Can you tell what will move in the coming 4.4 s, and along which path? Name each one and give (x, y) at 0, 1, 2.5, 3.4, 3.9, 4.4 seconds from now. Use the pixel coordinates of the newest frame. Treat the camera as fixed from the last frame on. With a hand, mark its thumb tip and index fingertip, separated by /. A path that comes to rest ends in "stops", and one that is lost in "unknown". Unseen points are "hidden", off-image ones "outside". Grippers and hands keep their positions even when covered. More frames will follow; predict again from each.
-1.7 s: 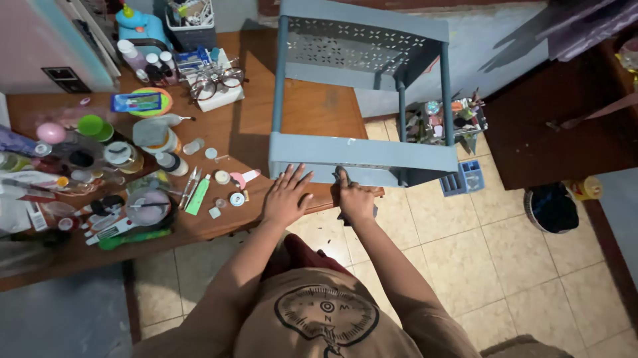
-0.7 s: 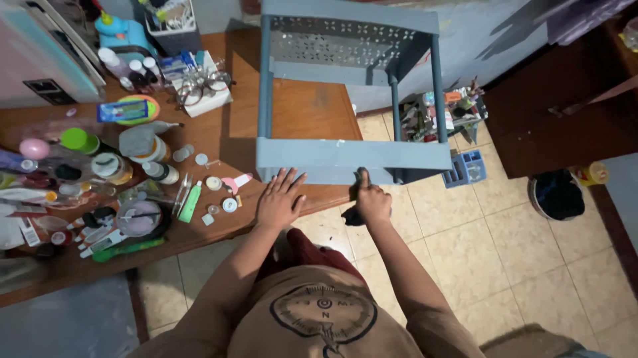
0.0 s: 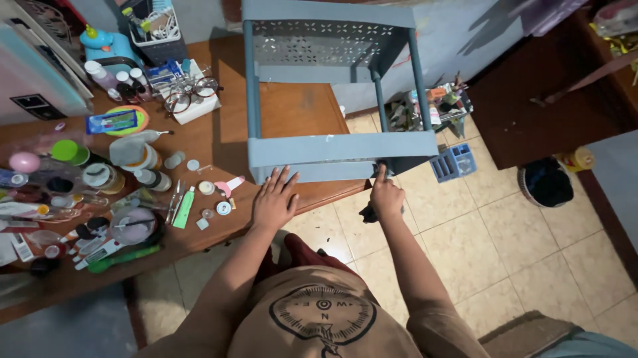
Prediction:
blue-gray two-tier plastic rack: (335, 96) (335, 96) (318, 115) (362, 108) stops
dark cleaning cloth: (369, 211) (329, 180) (353, 204) (339, 211) (327, 222) (295, 227)
left hand: (296, 195)/(297, 172) (282, 204)/(291, 187) (246, 153)/(253, 135) (286, 159)/(281, 167) (288, 181)/(280, 183) (292, 186)/(284, 167)
right hand: (380, 186)/(385, 163) (333, 190)/(329, 172) (401, 153)/(407, 140) (386, 166)/(387, 161) (356, 198)/(365, 187) (296, 196)/(298, 178)

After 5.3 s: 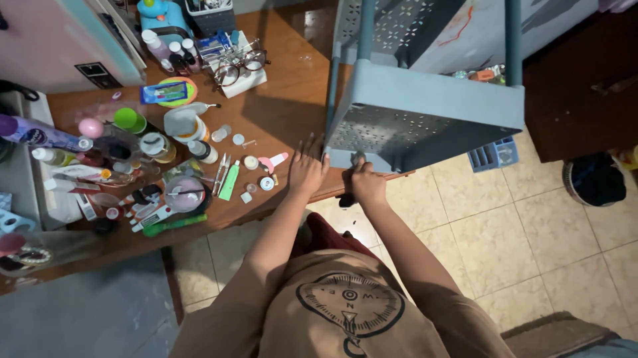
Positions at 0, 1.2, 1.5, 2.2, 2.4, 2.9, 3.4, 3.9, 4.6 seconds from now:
blue-gray two-tier plastic rack: (424, 82) (424, 82) (424, 82) (424, 82) (424, 82) (435, 68) (426, 95) (432, 90) (435, 84)
dark cleaning cloth: (347, 195) (342, 198) (342, 199) (339, 200) (346, 197) (394, 189) (369, 182) (344, 182) (340, 184)
left hand: (327, 154)/(322, 139) (327, 157)/(322, 136) (327, 156)/(323, 137) (328, 154)/(325, 134) (331, 151)/(325, 130) (331, 146)/(318, 126) (339, 122)/(326, 89) (342, 118)/(334, 80) (339, 112)/(338, 74)
right hand: (360, 172)/(365, 159) (361, 170)/(370, 164) (351, 170)/(360, 161) (340, 174)/(338, 157) (356, 176)/(354, 163) (415, 173)/(416, 155) (386, 128)/(390, 118) (348, 111)/(347, 103) (343, 124)/(342, 117)

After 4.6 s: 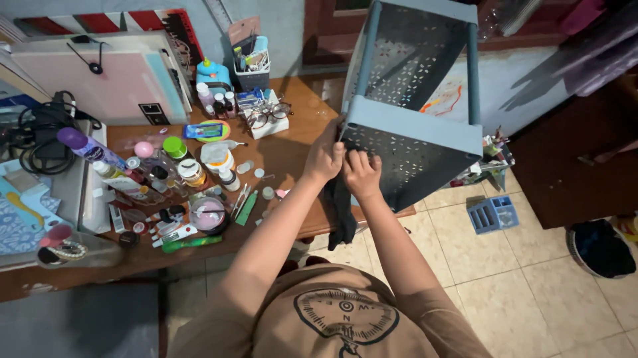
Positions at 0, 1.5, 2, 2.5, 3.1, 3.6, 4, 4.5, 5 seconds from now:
dark cleaning cloth: (341, 209) (373, 199) (384, 198) (383, 199) (377, 204) (368, 209) (356, 205) (353, 204) (353, 210)
right hand: (346, 157)/(345, 151) (423, 131)/(429, 132) (426, 136)/(446, 132) (435, 132)/(445, 130) (426, 130)/(435, 125) (383, 130)/(395, 121) (348, 133)/(352, 125) (345, 136)/(347, 126) (348, 159)/(343, 145)

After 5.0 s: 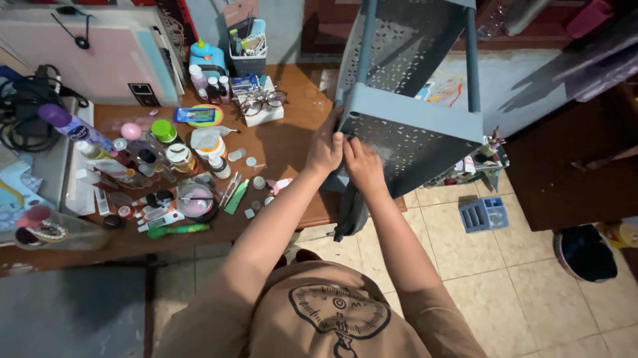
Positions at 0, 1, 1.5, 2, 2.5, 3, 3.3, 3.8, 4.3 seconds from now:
dark cleaning cloth: (350, 207) (358, 193) (352, 192) (348, 199) (350, 197) (346, 196) (343, 205) (347, 198) (354, 190)
right hand: (348, 154)/(344, 140) (382, 120)/(386, 113) (367, 128)/(362, 118) (359, 149)/(354, 140) (367, 120)/(370, 111) (353, 126)/(350, 119) (345, 149)/(342, 139) (359, 146)/(354, 130) (377, 120)/(372, 110)

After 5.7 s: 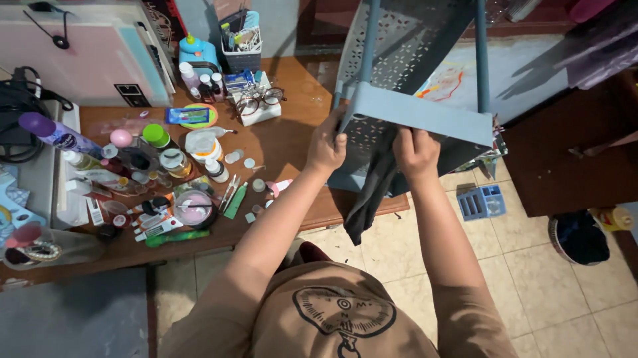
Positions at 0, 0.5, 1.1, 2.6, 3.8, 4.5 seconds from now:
dark cleaning cloth: (372, 194) (365, 192) (357, 209) (361, 206) (368, 205) (382, 202)
left hand: (346, 132)/(346, 105) (345, 132)/(347, 107) (347, 133)/(347, 105) (360, 124)/(350, 115) stops
right hand: (408, 124)/(402, 117) (388, 123)/(386, 127) (368, 161)/(366, 159) (373, 167)/(368, 155) (382, 154)/(378, 144) (402, 139)/(404, 132)

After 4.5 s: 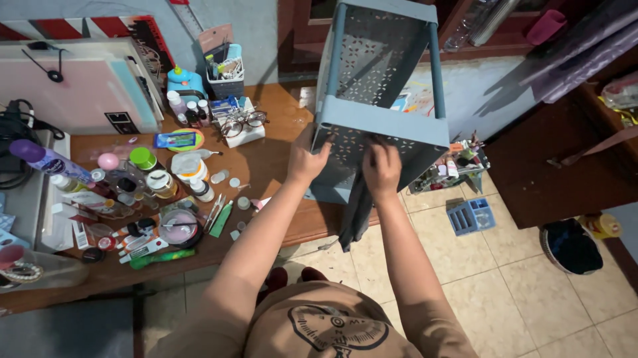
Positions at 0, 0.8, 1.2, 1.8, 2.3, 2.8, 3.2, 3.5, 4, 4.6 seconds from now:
dark cleaning cloth: (357, 207) (358, 207) (355, 214) (362, 214) (370, 206) (368, 208) (359, 214) (357, 220) (371, 206) (358, 219)
right hand: (371, 147)/(371, 141) (382, 155)/(375, 147) (371, 168)/(366, 161) (379, 158)/(378, 153) (406, 133)/(411, 130) (406, 142)/(403, 134) (378, 167)/(375, 159) (368, 176)/(366, 167) (399, 138)/(402, 128) (373, 169)/(369, 163)

